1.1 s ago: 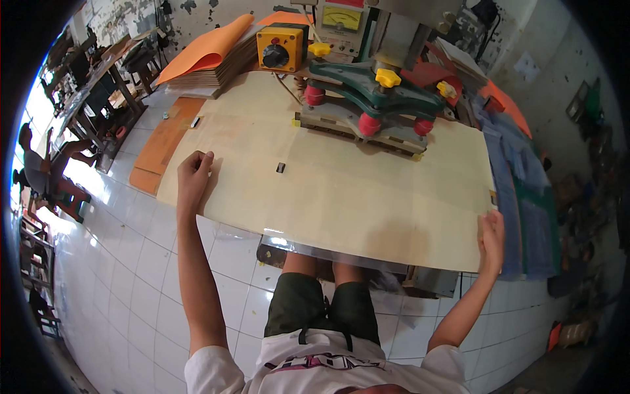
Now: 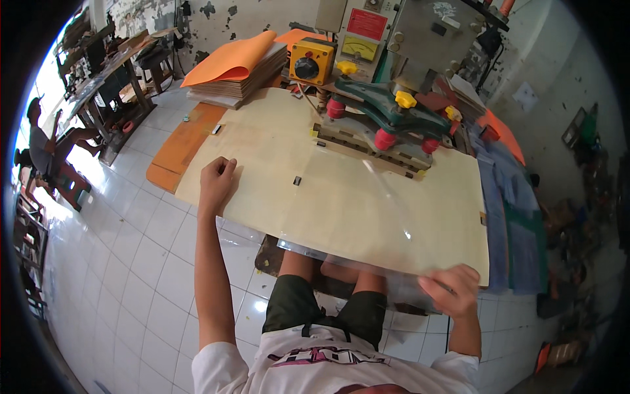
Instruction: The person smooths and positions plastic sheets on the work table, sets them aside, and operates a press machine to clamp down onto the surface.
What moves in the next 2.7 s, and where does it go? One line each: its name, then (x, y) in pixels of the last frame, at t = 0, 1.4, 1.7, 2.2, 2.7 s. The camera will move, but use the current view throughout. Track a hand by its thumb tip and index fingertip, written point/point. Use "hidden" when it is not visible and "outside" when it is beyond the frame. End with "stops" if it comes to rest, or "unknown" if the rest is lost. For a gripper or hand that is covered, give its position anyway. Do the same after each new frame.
clear plastic sheet: (340, 229) (341, 229) (350, 228) (351, 228) (361, 223)
left hand: (233, 161)/(229, 172) (250, 166)/(247, 166) (329, 193)/(327, 183) (336, 196)/(337, 177) (343, 187)/(343, 176)
right hand: (432, 280)/(425, 284) (422, 235)/(430, 219) (421, 236)/(427, 228) (413, 244)/(418, 220) (437, 232)/(438, 228)

